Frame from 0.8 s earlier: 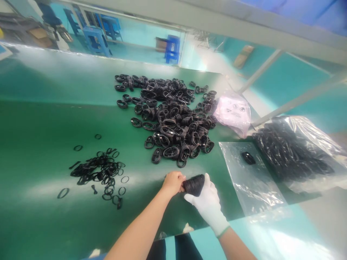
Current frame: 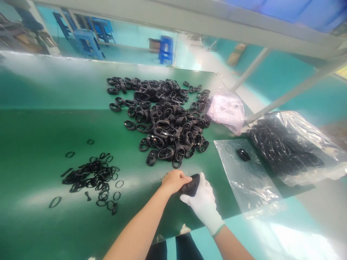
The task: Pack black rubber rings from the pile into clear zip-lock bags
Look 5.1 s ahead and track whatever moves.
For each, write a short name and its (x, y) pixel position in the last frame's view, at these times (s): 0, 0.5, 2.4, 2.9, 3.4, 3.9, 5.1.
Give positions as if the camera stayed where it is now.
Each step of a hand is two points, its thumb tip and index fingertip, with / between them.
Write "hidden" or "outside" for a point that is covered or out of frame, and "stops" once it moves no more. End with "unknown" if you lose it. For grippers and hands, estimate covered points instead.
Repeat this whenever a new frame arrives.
stack of black rubber rings: (191, 186) (190, 185) hidden hidden (287, 190) (265, 188) (232, 147)
clear zip-lock bag: (247, 177) (247, 177) (247, 177) (242, 167) (255, 165) (272, 163) (253, 169)
stack of black rubber rings: (243, 155) (243, 155) (250, 152) (231, 136) stops
left hand: (189, 178)/(186, 182) (185, 207)/(182, 179) (247, 151)/(251, 147) (265, 207)/(265, 190) unknown

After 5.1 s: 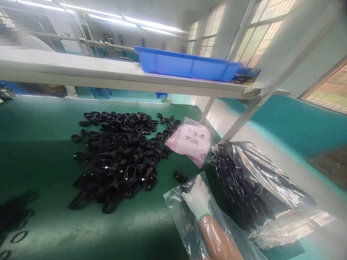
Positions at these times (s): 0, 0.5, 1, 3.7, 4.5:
stack of black rubber rings: (190, 188) (190, 188) (198, 192) stops
clear zip-lock bag: (206, 224) (208, 223) (206, 223) (212, 235) (212, 235)
stack of black rubber rings: (181, 177) (181, 177) (181, 177) (159, 242) (105, 248)
right hand: (187, 196)/(197, 178) (182, 198)/(194, 180) (178, 216)/(180, 206) outside outside/(106, 242)

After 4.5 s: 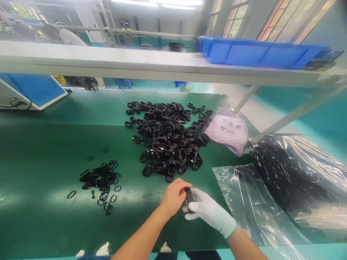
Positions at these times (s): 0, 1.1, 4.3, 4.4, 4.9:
left hand: (182, 194)/(194, 188) (168, 208)/(174, 190) (179, 216)/(178, 190) (179, 217)/(178, 190) (169, 176)/(170, 173)
right hand: (192, 207)/(186, 194) (186, 201)/(188, 193) (183, 201)/(184, 194) stops

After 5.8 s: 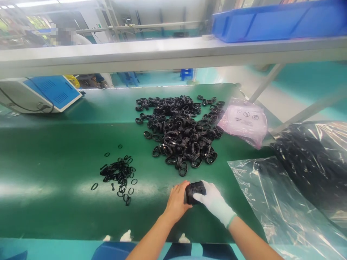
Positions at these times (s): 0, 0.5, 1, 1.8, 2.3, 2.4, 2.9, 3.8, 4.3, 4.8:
stack of black rubber rings: (195, 191) (195, 192) (193, 190) (194, 191) (194, 192) (191, 194) (191, 193) (192, 193) (190, 188) (188, 182)
small bunch of black rubber rings: hidden hidden hidden (174, 195) (181, 196) hidden hidden hidden hidden hidden
left hand: (189, 207)/(190, 184) (191, 210)/(187, 183) (189, 196)/(185, 180) (165, 195)/(169, 195) (181, 209)/(179, 184) (184, 211)/(181, 185) (186, 211)/(183, 186) (185, 204)/(184, 185) unknown
right hand: (197, 195)/(199, 186) (196, 194)/(202, 181) (191, 196)/(200, 185) (191, 196)/(200, 187) (191, 196)/(200, 185) (192, 196)/(200, 185) (188, 196)/(206, 180) (186, 199)/(207, 182) unknown

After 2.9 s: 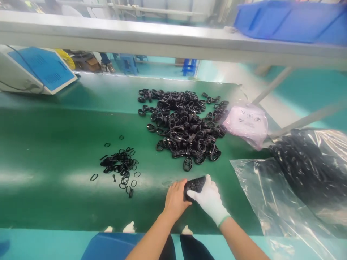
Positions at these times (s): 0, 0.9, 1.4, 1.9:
stack of black rubber rings: (195, 187) (195, 187) (194, 182) (193, 177)

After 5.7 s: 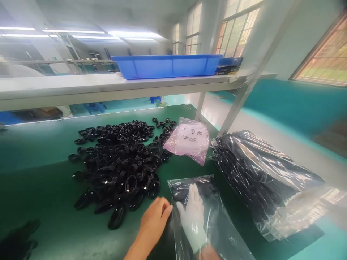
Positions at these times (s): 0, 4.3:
clear zip-lock bag: (205, 220) (198, 219)
stack of black rubber rings: (183, 191) (179, 183)
left hand: (170, 206)/(171, 212) (178, 170)/(180, 168)
right hand: (184, 203)/(192, 188) (188, 209)/(187, 196)

